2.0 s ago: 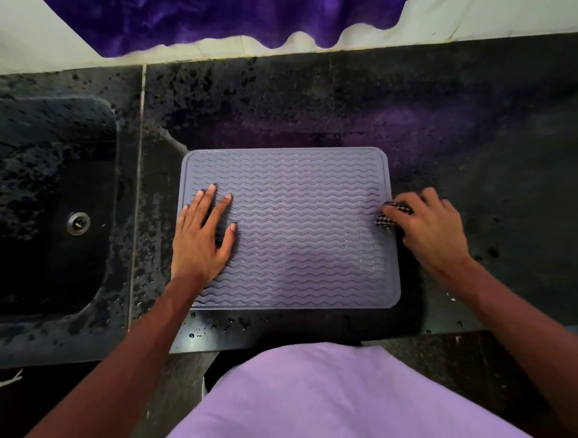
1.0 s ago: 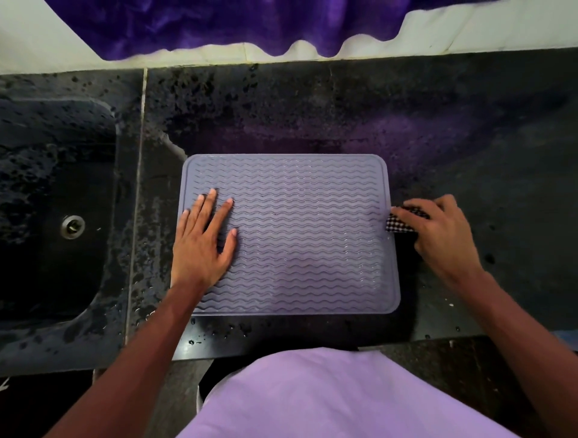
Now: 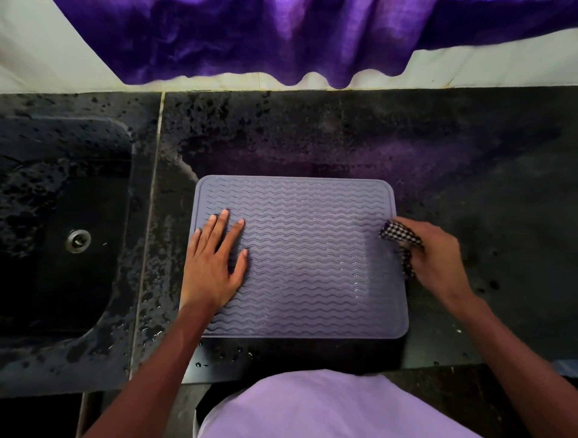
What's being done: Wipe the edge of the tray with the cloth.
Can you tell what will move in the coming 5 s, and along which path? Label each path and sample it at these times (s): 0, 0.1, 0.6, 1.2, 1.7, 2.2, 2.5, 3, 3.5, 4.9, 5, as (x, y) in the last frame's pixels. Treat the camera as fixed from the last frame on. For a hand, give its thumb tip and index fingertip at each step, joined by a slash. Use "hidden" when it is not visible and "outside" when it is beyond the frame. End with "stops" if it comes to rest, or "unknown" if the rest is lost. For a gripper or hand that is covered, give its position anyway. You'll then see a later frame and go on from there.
black-and-white checkered cloth: (402, 238) (374, 225) (210, 186) (219, 188) (295, 187) (385, 188) (333, 173) (202, 196) (238, 196) (269, 182) (232, 184)
left hand: (243, 250)/(236, 219) (242, 250)/(234, 220) (242, 247)/(221, 218) stops
right hand: (413, 248)/(394, 220) (371, 228)/(367, 208) (232, 185)/(208, 168) (235, 180)/(224, 171) (306, 189)/(298, 178) (396, 200)/(388, 186) (341, 185)/(329, 164) (218, 190)/(203, 189) (258, 198)/(231, 184) (282, 190)/(258, 176) (251, 190)/(225, 176)

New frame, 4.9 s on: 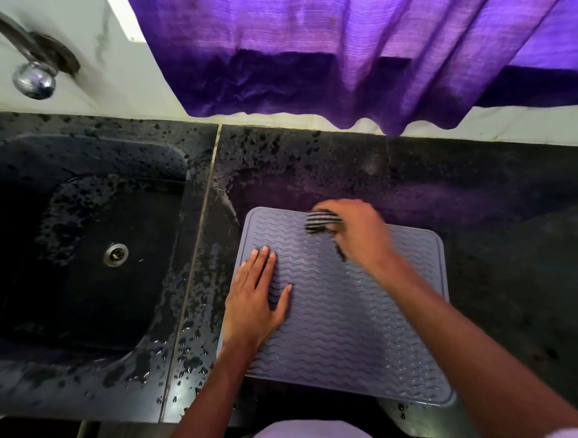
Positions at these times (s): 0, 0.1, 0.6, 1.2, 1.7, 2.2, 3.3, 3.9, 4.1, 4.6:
black-and-white checkered cloth: (323, 222) (285, 220) (275, 223) (269, 228) (272, 235) (271, 228) (319, 228) (334, 235) (347, 228) (375, 240)
right hand: (335, 232)/(313, 216) (303, 228)/(279, 212) (287, 231)/(272, 215) (285, 237)/(265, 217) (286, 242)/(265, 226) (285, 233)/(266, 220) (332, 232)/(315, 220) (343, 242)/(330, 230) (359, 233)/(343, 215) (393, 253)/(374, 230)

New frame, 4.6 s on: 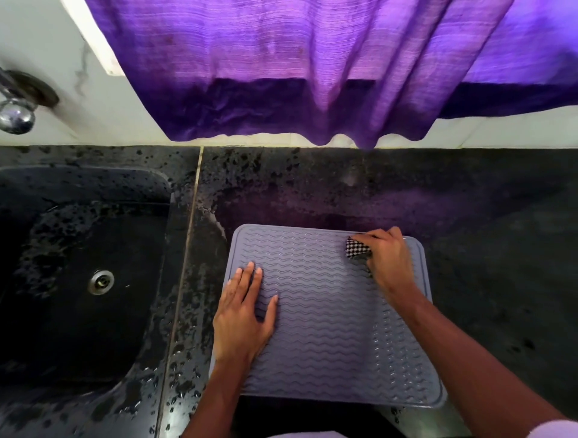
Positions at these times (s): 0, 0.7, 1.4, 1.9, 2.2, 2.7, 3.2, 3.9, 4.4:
black-and-white checkered cloth: (359, 248) (380, 249) (288, 259) (308, 272) (352, 273) (398, 268) (244, 272) (385, 280) (359, 277)
left hand: (272, 296)/(254, 269) (272, 296)/(254, 269) (260, 306)/(251, 285) (258, 309)/(249, 285) (258, 310)/(249, 285) (256, 309)/(250, 288) (249, 314)/(244, 294) (247, 314)/(245, 293) (244, 316)/(239, 295)
right hand: (376, 260)/(356, 239) (396, 260)/(379, 240) (301, 277)/(282, 245) (320, 281)/(305, 261) (368, 288)/(350, 262) (409, 281)/(396, 254) (257, 273)/(240, 257) (401, 297)/(384, 268) (365, 291)/(354, 262)

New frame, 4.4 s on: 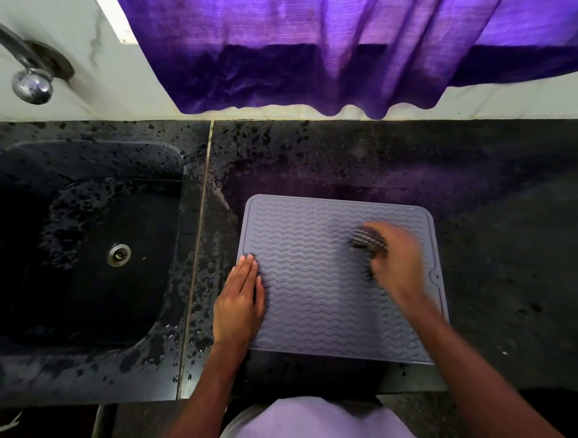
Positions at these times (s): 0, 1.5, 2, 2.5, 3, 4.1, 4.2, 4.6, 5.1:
black-and-white checkered cloth: (368, 242) (242, 245) (237, 299) (239, 281) (244, 353) (245, 359) (248, 358) (349, 364) (323, 370)
left hand: (257, 279)/(252, 261) (234, 219)/(258, 211) (243, 219)/(259, 212) (263, 229)/(269, 209) (262, 227)/(269, 205) (279, 240)/(274, 216) (292, 256)/(283, 231) (294, 259)/(283, 228) (303, 278)/(292, 247)
right hand: (375, 255)/(363, 227) (256, 255)/(247, 235) (248, 318)/(241, 283) (249, 290)/(242, 264) (255, 349)/(240, 342) (268, 360)/(244, 345) (267, 357)/(247, 345) (371, 372)/(345, 352) (344, 372)/(320, 355)

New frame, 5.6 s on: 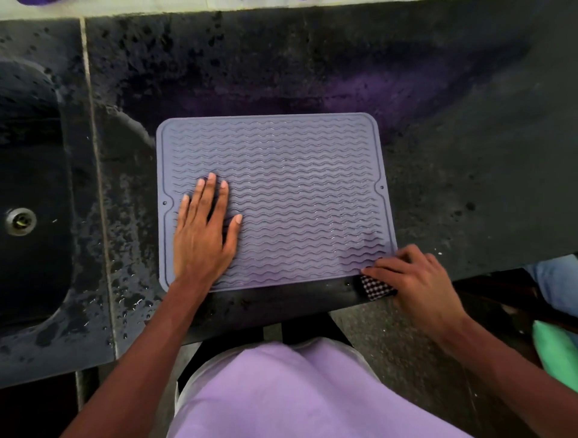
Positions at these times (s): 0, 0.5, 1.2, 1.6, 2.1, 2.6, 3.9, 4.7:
black-and-white checkered cloth: (377, 285) (388, 191) (391, 234) (400, 236) (388, 244) (408, 260) (318, 160) (205, 172)
left hand: (234, 214)/(217, 181) (310, 176)/(305, 146) (360, 170)/(367, 146) (360, 169)/(367, 144) (360, 168)/(368, 141) (313, 173)/(308, 148) (181, 195)/(172, 178) (183, 200)/(171, 178)
right hand: (396, 295)/(368, 270) (401, 196)/(377, 179) (416, 249)/(389, 221) (417, 240)/(389, 232) (415, 263)/(384, 231) (395, 269)/(379, 245) (327, 165)/(316, 150) (222, 173)/(202, 157)

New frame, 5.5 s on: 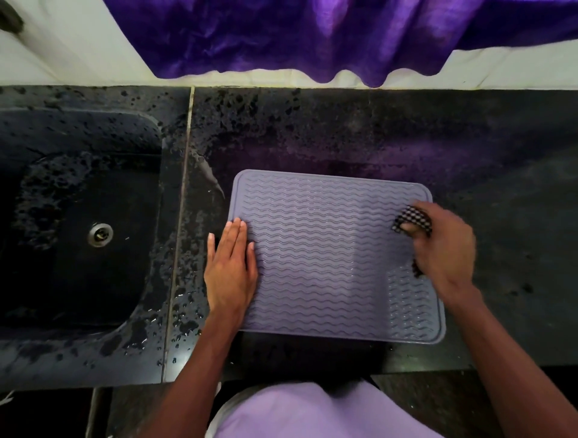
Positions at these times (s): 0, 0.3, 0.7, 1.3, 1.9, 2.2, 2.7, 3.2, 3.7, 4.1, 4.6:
black-and-white checkered cloth: (413, 223) (264, 220) (283, 226) (427, 235) (259, 230) (346, 234) (369, 227) (388, 239) (355, 236) (251, 245) (368, 251)
left hand: (246, 242)/(237, 223) (246, 251)/(235, 232) (245, 251)/(236, 228) (247, 251)/(237, 230) (241, 257)/(239, 231) (240, 257)/(238, 230) (243, 256)/(238, 231) (242, 255)/(239, 231) (234, 253)/(235, 234) stops
right hand: (413, 234)/(412, 208) (267, 225)/(263, 206) (292, 233)/(283, 213) (438, 256)/(435, 234) (273, 239)/(262, 218) (356, 251)/(347, 224) (371, 238)/(366, 216) (395, 251)/(386, 227) (357, 250)/(351, 222) (264, 253)/(250, 229) (374, 261)/(365, 239)

